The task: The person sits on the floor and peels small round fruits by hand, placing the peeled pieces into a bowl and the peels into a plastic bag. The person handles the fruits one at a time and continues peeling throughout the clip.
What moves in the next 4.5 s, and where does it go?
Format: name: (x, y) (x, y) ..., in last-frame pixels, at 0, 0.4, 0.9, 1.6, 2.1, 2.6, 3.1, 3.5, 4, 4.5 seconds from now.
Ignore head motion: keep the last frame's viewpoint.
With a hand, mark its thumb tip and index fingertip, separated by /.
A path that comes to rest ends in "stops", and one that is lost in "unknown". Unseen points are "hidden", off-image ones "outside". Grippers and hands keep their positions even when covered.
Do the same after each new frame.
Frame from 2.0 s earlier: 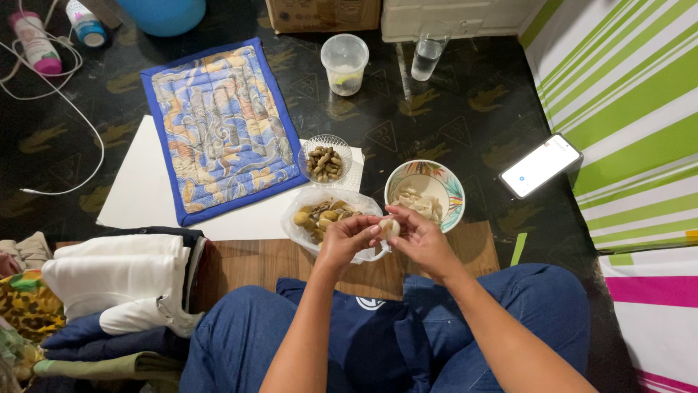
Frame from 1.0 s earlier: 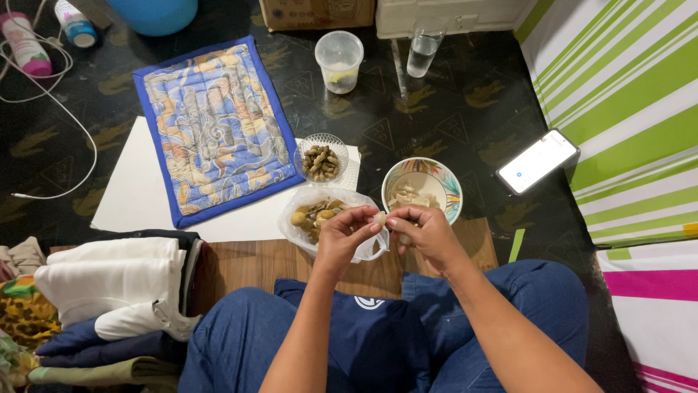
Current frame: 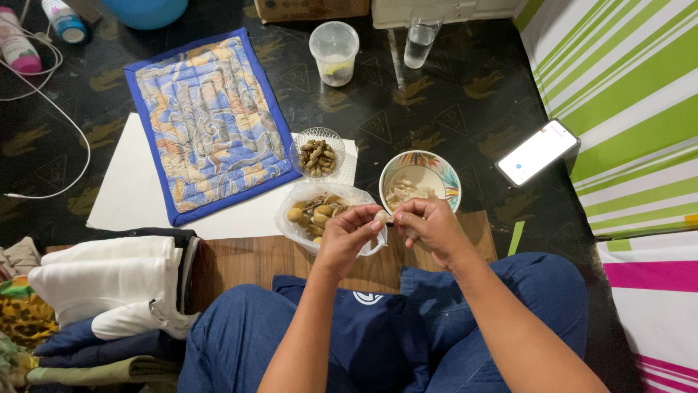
peeled white fruit: (426, 226) (436, 223) (451, 228) (382, 242) (396, 232) (411, 223) (384, 218) (373, 208) (377, 216) (380, 215)
left hand: (377, 224)/(379, 210) (380, 216)/(380, 203) (399, 195)/(397, 183) (364, 231)/(362, 217) (342, 218)/(332, 212) (341, 220)/(338, 210) (380, 232)/(374, 203) (363, 214)/(358, 197) (370, 221)/(371, 214) (366, 217)/(374, 216)
right hand: (397, 215)/(394, 217) (426, 202)/(420, 205) (441, 207)/(436, 211) (372, 222)/(365, 227) (409, 224)/(403, 218) (430, 194)/(403, 198) (408, 189)/(383, 187) (390, 203)/(379, 190) (384, 219)/(375, 205) (383, 220)/(376, 204)

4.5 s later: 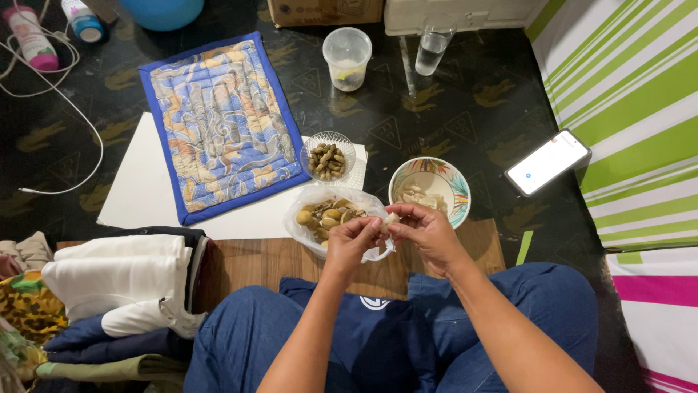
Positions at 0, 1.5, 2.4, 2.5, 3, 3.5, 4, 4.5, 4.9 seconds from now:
peeled white fruit: (389, 221) (391, 229) (416, 207) (415, 208) (398, 218) (398, 220) (402, 220) (398, 225) (397, 228)
left hand: (375, 222)/(383, 221) (389, 233)/(384, 227) (372, 222)/(368, 210) (375, 222)/(368, 207) (383, 224)/(371, 196) (385, 225)/(372, 199) (386, 226)/(383, 203) (389, 229)/(391, 211) (385, 229)/(383, 207)
right hand: (393, 226)/(386, 209) (397, 219)/(391, 224) (424, 202)/(414, 192) (418, 212)/(413, 191) (404, 228)/(400, 191) (408, 228)/(396, 205) (409, 228)/(399, 211) (404, 230)/(392, 215) (399, 238)/(388, 222)

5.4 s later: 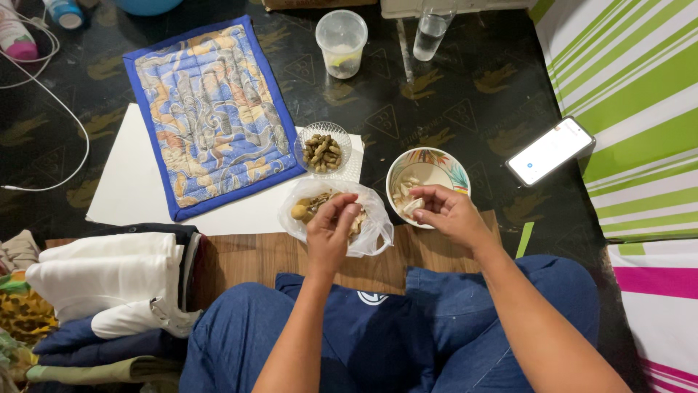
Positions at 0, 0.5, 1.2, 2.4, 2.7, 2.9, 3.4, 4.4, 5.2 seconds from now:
peeled white fruit: (413, 207) (406, 209) (393, 218) (399, 215) (424, 196) (416, 203) (394, 219) (426, 181) hidden
left hand: (355, 207)/(353, 194) (367, 216)/(367, 201) (385, 220)/(382, 206) (364, 214)/(364, 202) (342, 203)/(353, 204) (364, 212)/(363, 207) (389, 219)/(388, 210) (338, 202)/(343, 203) (327, 200)/(319, 190)
right hand: (417, 214)/(411, 194) (408, 217)/(404, 198) (393, 228)/(387, 208) (402, 225)/(394, 202) (425, 202)/(422, 184) (416, 210)/(414, 192) (394, 225)/(387, 208) (423, 185)/(425, 169) (404, 200)/(406, 199)

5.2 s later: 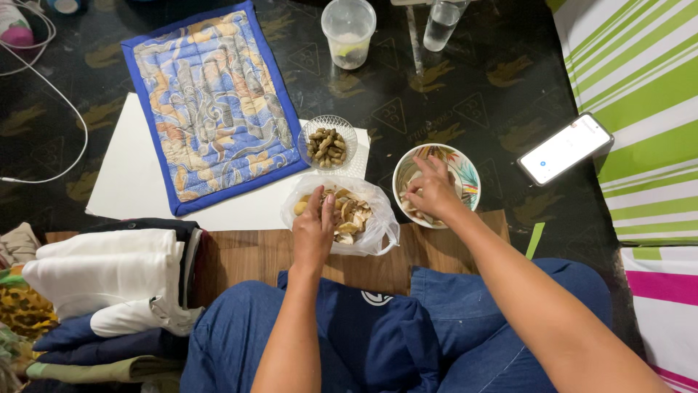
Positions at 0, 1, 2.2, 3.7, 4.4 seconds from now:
left hand: (331, 198)/(323, 187) (318, 202)/(310, 186) (297, 193)/(333, 208) (320, 206)/(317, 192) (309, 233)/(310, 226)
right hand: (409, 197)/(411, 196) (361, 218)/(337, 209) (358, 213)/(353, 204) (359, 215)/(357, 203) (344, 280)/(339, 256)

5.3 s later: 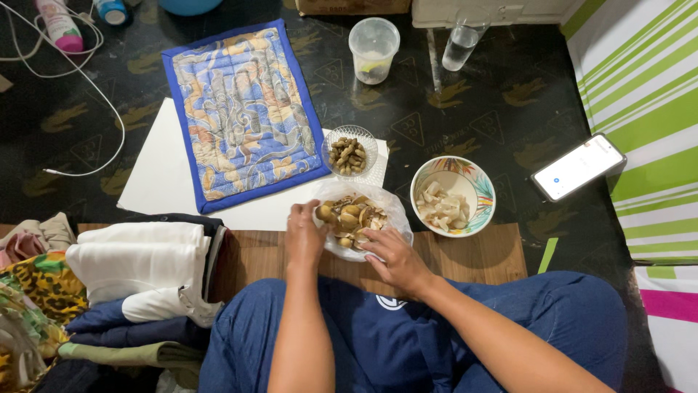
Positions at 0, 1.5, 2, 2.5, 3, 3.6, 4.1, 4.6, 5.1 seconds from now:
small round yellow fruit: hidden (356, 220) (322, 207) (343, 211) (365, 214) (369, 217) (369, 216) (369, 219) (371, 229)
left hand: (327, 224)/(316, 206) (361, 223)/(360, 210) (328, 208)/(319, 200) (347, 223)/(340, 202) (357, 224)/(353, 210) (362, 223)/(361, 216) (353, 219)/(358, 212) (353, 217)/(352, 213) (352, 216)/(351, 214)
right hand: (370, 258)/(363, 246) (369, 221)/(365, 214) (364, 218)/(372, 218) (365, 212)/(370, 218) (370, 217)/(368, 210) (369, 217)/(372, 211) (374, 214)/(371, 209) (371, 217)/(369, 214) (375, 228)/(364, 213)

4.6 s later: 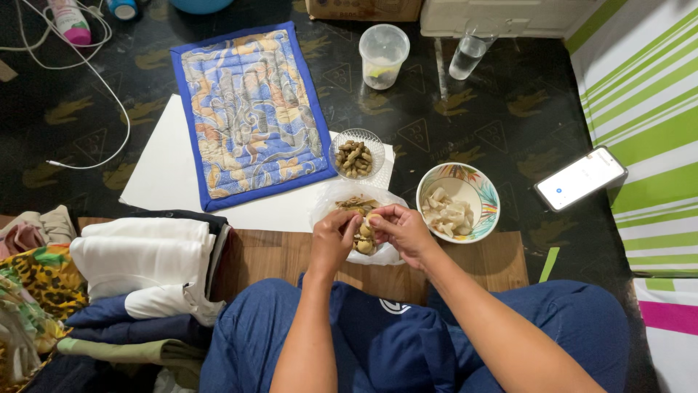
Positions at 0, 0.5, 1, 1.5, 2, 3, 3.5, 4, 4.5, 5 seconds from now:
left hand: (358, 218)/(357, 214) (357, 217)/(356, 215) (345, 218)/(339, 205) (374, 221)/(374, 213) (370, 218)/(370, 212) (339, 213)/(339, 211) (367, 218)/(369, 212) (372, 219)/(370, 215) (370, 218)/(369, 215) (359, 212)/(358, 211)
right hand: (375, 219)/(372, 215) (380, 229)/(369, 214) (389, 226)/(381, 217) (390, 220)/(390, 206) (382, 221)/(386, 206) (392, 219)/(381, 210) (389, 219)/(385, 212) (381, 223)/(383, 212) (384, 224)/(381, 210) (388, 224)/(381, 211)

